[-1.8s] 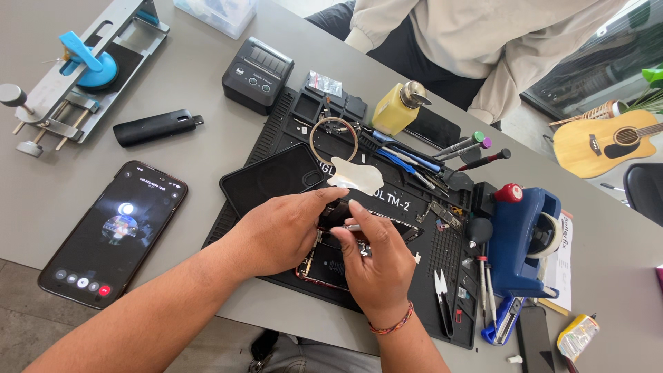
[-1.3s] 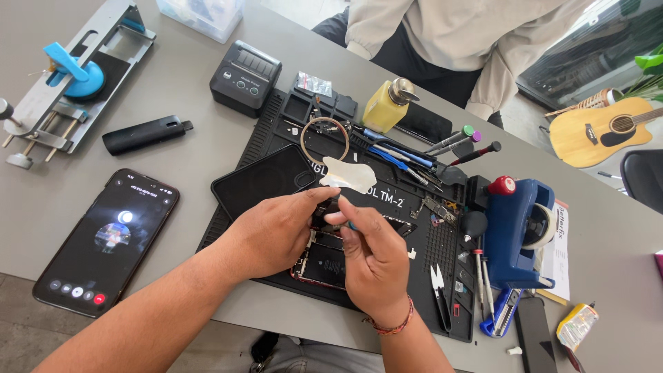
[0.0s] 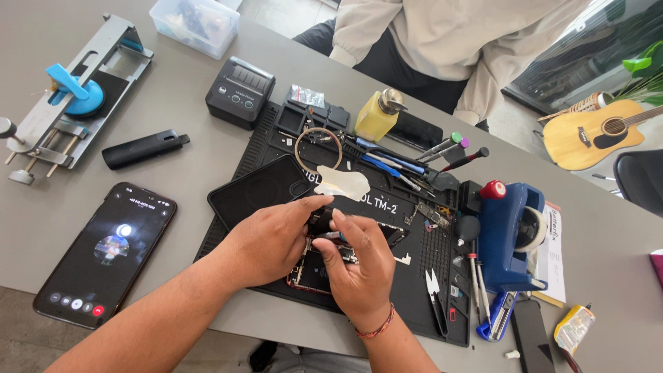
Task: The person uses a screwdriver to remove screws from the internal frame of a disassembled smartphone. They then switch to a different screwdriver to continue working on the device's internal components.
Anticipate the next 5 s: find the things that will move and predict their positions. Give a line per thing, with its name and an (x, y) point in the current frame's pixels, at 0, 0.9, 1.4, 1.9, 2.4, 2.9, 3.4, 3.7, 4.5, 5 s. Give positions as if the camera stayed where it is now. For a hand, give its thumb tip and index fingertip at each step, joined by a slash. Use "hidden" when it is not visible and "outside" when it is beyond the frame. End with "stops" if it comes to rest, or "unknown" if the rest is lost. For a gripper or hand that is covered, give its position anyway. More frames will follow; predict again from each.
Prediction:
silver precision screwdriver with blue cap: (334, 236) (428, 257) (433, 264) (429, 260) (424, 256) (420, 258) (430, 265) (440, 262) (317, 283) (309, 285)
right hand: (324, 239)/(338, 214) (441, 257)/(436, 248) (409, 262)/(416, 256) (389, 260)/(420, 254) (381, 259)/(415, 253) (384, 259)/(409, 255) (390, 258)/(416, 259) (403, 257)/(427, 256) (315, 252)/(320, 264) (314, 252)/(311, 261)

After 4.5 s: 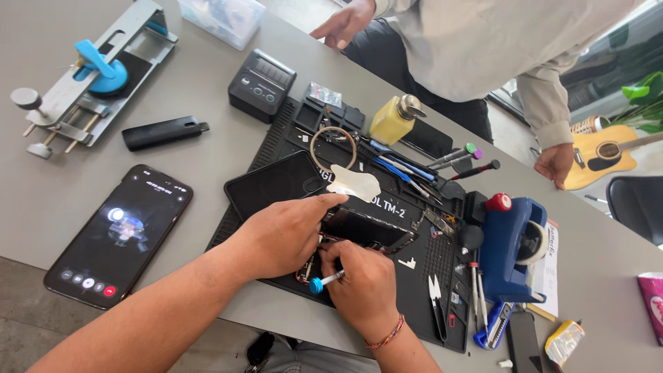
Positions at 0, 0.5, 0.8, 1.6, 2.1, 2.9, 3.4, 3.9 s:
silver precision screwdriver with blue cap: (328, 280) (321, 282) (321, 279) (315, 273) (315, 278) (318, 277) (326, 265) (322, 258)
right hand: (328, 249)/(333, 261) (327, 249)/(325, 258) (330, 247)/(327, 258) (337, 249)/(327, 253) (330, 252)/(323, 253) (323, 269)/(317, 250) (328, 264)/(324, 252) (326, 263)/(324, 253)

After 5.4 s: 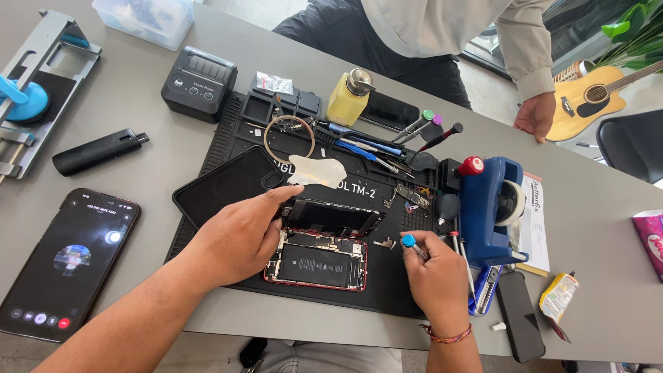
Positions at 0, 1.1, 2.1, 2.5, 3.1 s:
silver precision screwdriver with blue cap: (415, 248) (386, 271) (382, 273) (382, 272) (367, 285)
right hand: (408, 246)/(402, 240) (367, 272)/(346, 248) (368, 275)/(343, 251) (368, 273)/(344, 250) (364, 280)/(355, 269)

